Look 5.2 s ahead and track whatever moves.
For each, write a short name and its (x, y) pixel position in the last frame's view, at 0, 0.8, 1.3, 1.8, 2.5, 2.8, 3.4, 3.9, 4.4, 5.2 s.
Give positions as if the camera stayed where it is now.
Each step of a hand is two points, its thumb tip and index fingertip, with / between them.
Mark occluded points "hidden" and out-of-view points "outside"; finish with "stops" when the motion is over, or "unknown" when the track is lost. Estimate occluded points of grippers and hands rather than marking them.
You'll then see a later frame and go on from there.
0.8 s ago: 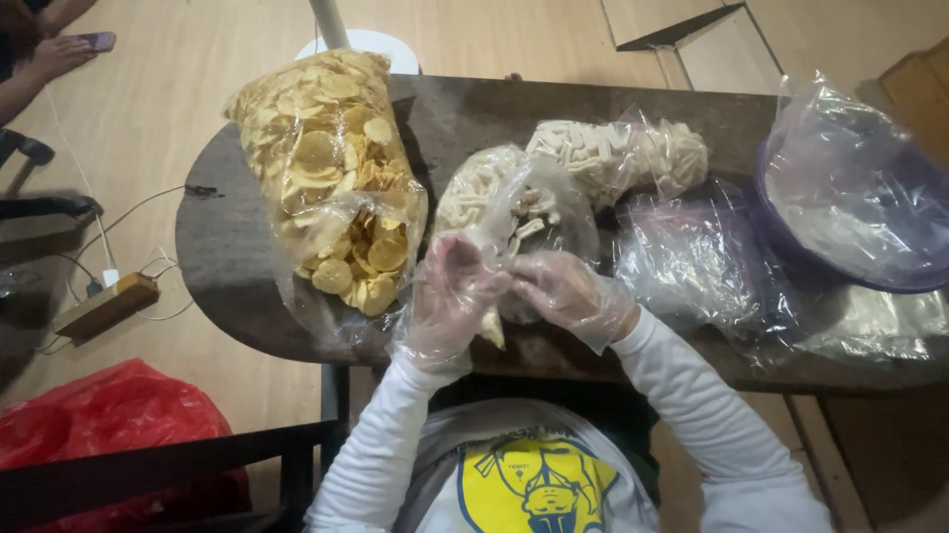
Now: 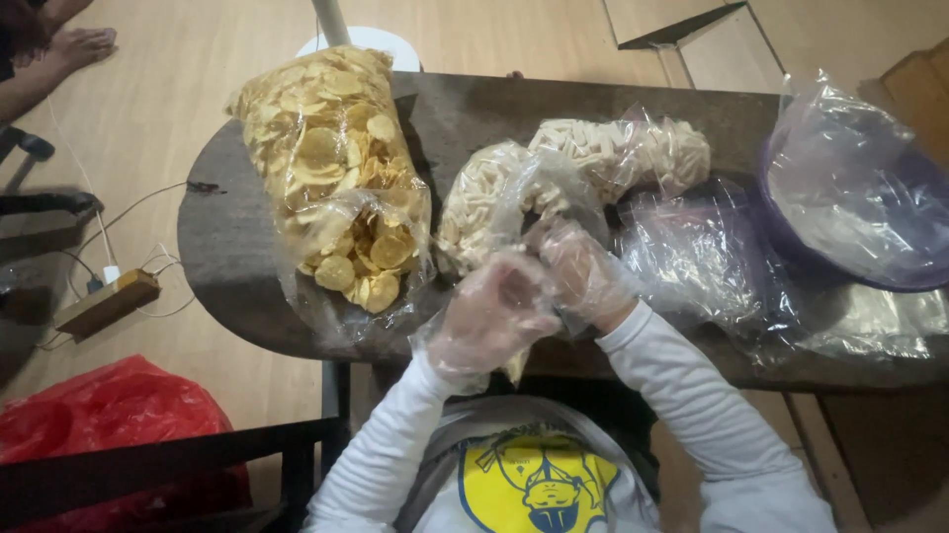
small clear plastic bag of white sticks: (516, 318) (498, 296) stops
left hand: (560, 310)/(546, 278) (544, 272)/(507, 228) (536, 292)/(526, 274) (539, 305)/(521, 257) (527, 280)/(548, 303) (535, 285)/(544, 294) (503, 265)/(547, 299) (497, 269)/(545, 298) (497, 269)/(532, 286) (519, 274)/(535, 271)
right hand: (546, 242)/(538, 222) (539, 245)/(541, 232) (535, 272)/(521, 247) (530, 263)/(510, 223) (528, 258)/(541, 246) (582, 312)/(552, 240) (511, 240)/(523, 205) (517, 243)/(539, 243) (513, 263)/(521, 258) (544, 268)/(527, 275)

